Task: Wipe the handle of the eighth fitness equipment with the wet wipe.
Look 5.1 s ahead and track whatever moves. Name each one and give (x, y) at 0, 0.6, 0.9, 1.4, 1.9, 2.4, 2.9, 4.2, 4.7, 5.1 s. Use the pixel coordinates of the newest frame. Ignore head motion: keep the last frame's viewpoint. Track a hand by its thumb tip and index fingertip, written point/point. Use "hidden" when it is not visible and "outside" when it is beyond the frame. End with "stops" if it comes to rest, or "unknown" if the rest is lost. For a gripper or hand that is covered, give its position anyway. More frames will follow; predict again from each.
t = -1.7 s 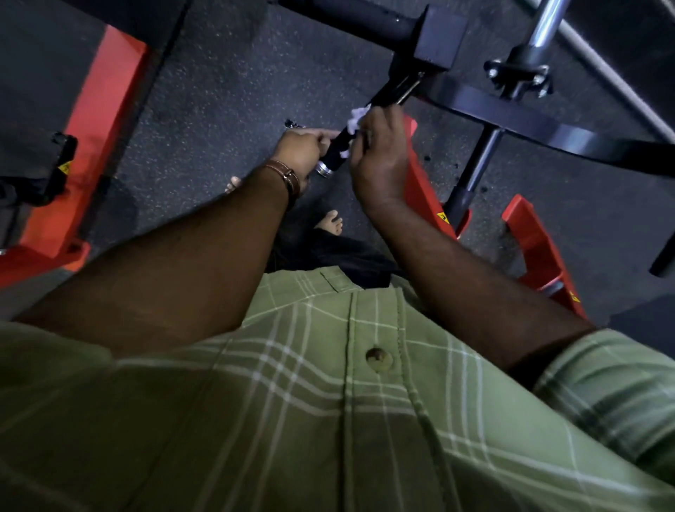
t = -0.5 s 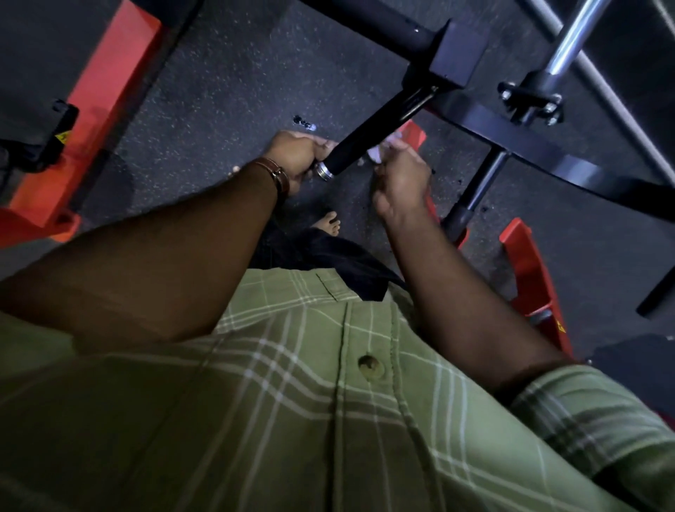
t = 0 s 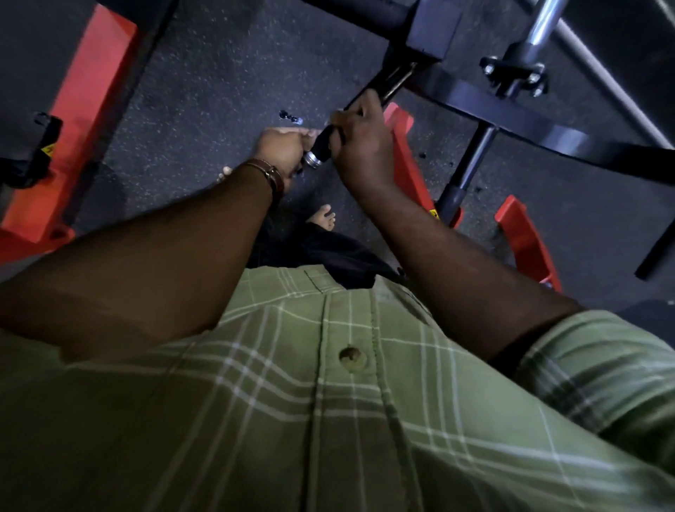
white wet wipe: (356, 123) (338, 110) (345, 123) (355, 144) (351, 141) hidden hidden hidden (327, 134) (353, 50)
left hand: (315, 142)/(320, 141) (298, 158)/(320, 143) (296, 161)/(318, 144) (314, 154)/(319, 142) (305, 156)/(313, 148) (296, 155)/(311, 151) (262, 144)/(308, 151) (267, 149)/(305, 147) (300, 142)/(308, 137) (324, 97)/(330, 93)
right hand: (338, 134)/(340, 142) (349, 114)/(350, 120) (326, 134)/(331, 141) (371, 147)/(366, 137) (348, 158)/(347, 144) (342, 115)/(338, 118) (305, 124)/(304, 114) (290, 153)/(298, 143) (324, 125)/(327, 114) (366, 35)/(372, 11)

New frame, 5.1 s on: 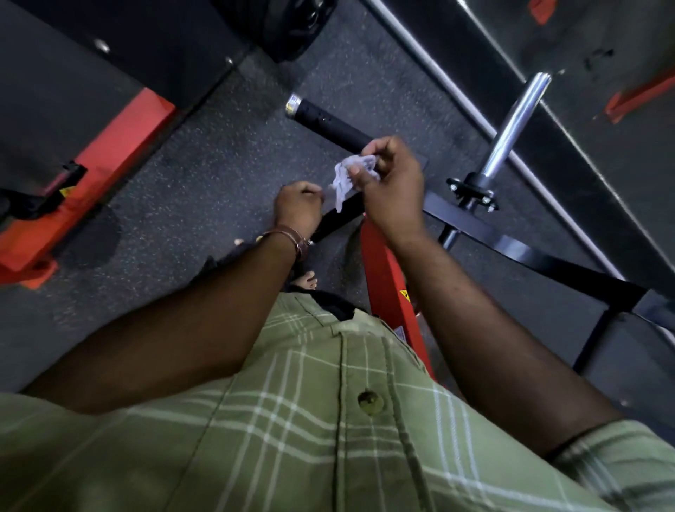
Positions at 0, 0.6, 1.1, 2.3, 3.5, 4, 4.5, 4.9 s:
white wet wipe: (349, 176) (379, 153) (380, 154) (377, 136) (337, 149) (344, 147) (361, 135) (346, 149)
left hand: (323, 196)/(328, 194) (336, 143)/(354, 157) (329, 132)/(352, 134) (334, 135)/(357, 137) (312, 149)/(348, 136) (327, 144)/(350, 137) (336, 140)/(350, 134) (319, 143)/(345, 137)
right hand: (359, 168)/(365, 157) (374, 151)/(387, 144) (374, 163)/(379, 147) (374, 142)/(370, 137) (326, 138)/(328, 133) (342, 143)/(341, 134) (357, 138)/(355, 127) (346, 149)/(344, 142)

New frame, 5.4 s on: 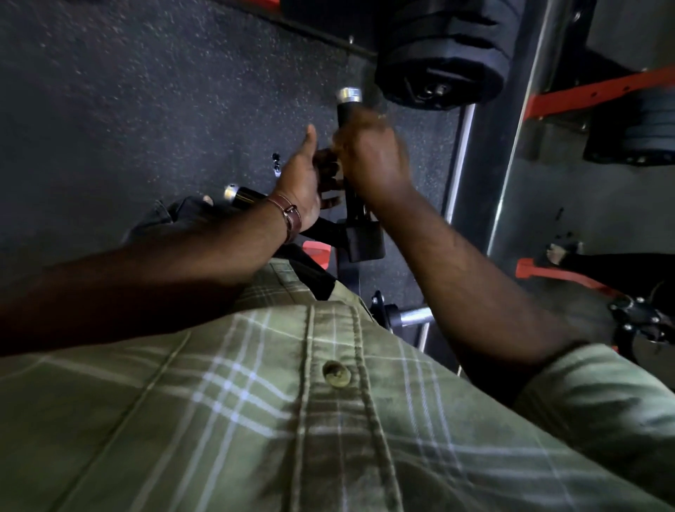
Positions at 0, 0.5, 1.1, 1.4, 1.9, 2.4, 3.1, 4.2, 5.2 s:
white wet wipe: (337, 164) (357, 135) (367, 116) (374, 161) (368, 119) (337, 115) (361, 98) (345, 85) (362, 164)
left hand: (313, 128)/(348, 159) (341, 153)/(352, 155) (339, 149)/(347, 167) (340, 152)/(339, 138) (337, 153)/(343, 138) (339, 155)/(354, 146) (338, 140)/(355, 129) (336, 144)/(349, 144) (336, 130)/(340, 127)
right hand: (338, 136)/(343, 130) (357, 128)/(364, 136) (358, 118)/(353, 113) (358, 161)/(349, 149) (361, 121)/(355, 118) (340, 120)/(346, 124) (365, 97)/(362, 101) (351, 95)/(340, 93) (361, 151)/(361, 173)

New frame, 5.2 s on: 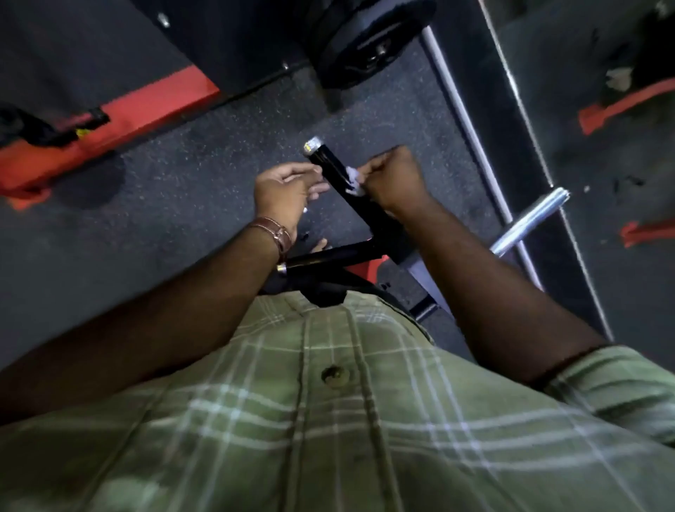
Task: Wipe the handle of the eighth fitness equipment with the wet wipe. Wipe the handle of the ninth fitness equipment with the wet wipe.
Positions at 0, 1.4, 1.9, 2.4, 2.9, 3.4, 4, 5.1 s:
white wet wipe: (354, 182) hidden hidden hidden hidden hidden outside outside

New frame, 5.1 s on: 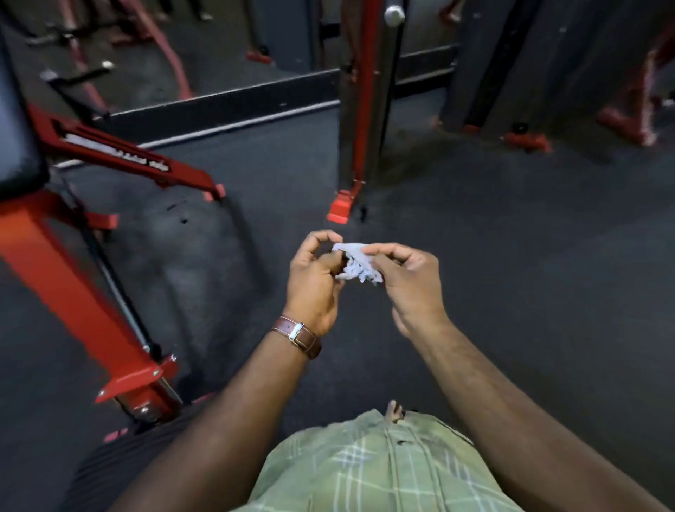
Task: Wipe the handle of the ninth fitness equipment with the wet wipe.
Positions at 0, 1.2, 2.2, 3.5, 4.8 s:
white wet wipe: (358, 263) (179, 64) (93, 29) (88, 71) (76, 77)
left hand: (341, 260)/(343, 244) (178, 68)/(169, 63) (94, 36)/(90, 33) (90, 79)/(88, 87) (97, 78)/(90, 76)
right hand: (367, 266)/(363, 257) (180, 61)/(182, 55) (91, 29)/(87, 23) (80, 71)/(79, 71) (74, 72)/(74, 79)

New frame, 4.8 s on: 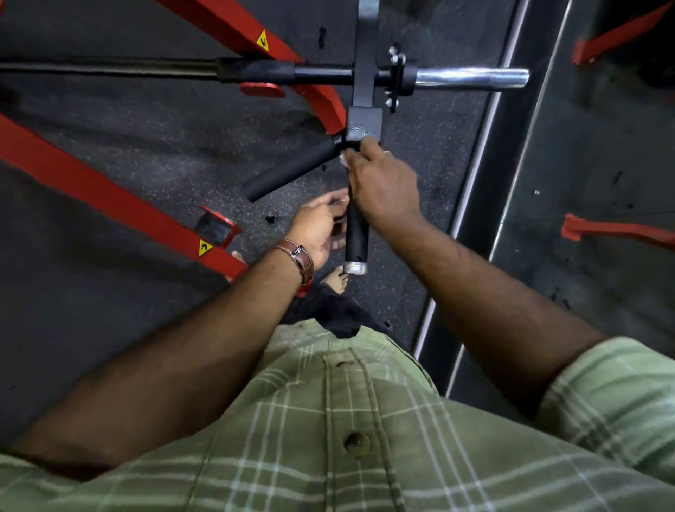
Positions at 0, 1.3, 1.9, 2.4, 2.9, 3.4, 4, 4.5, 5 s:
white wet wipe: (344, 159) (341, 197) (356, 161) (350, 208) (342, 205) (356, 212) (371, 219) (379, 194) (358, 192)
left hand: (347, 207)/(355, 194) (347, 215)/(339, 213) (345, 219)/(350, 210) (343, 218)/(350, 210) (336, 217)/(350, 217) (306, 192)/(345, 214) (347, 226)/(353, 217) (349, 224)/(352, 216) (346, 198)/(361, 211)
right hand: (351, 162)/(353, 156) (352, 204)/(343, 193) (365, 167)/(370, 164) (361, 216)/(363, 209) (345, 199)/(356, 201) (324, 191)/(334, 194) (366, 232)/(372, 225) (369, 209)/(366, 203) (360, 188)/(369, 183)

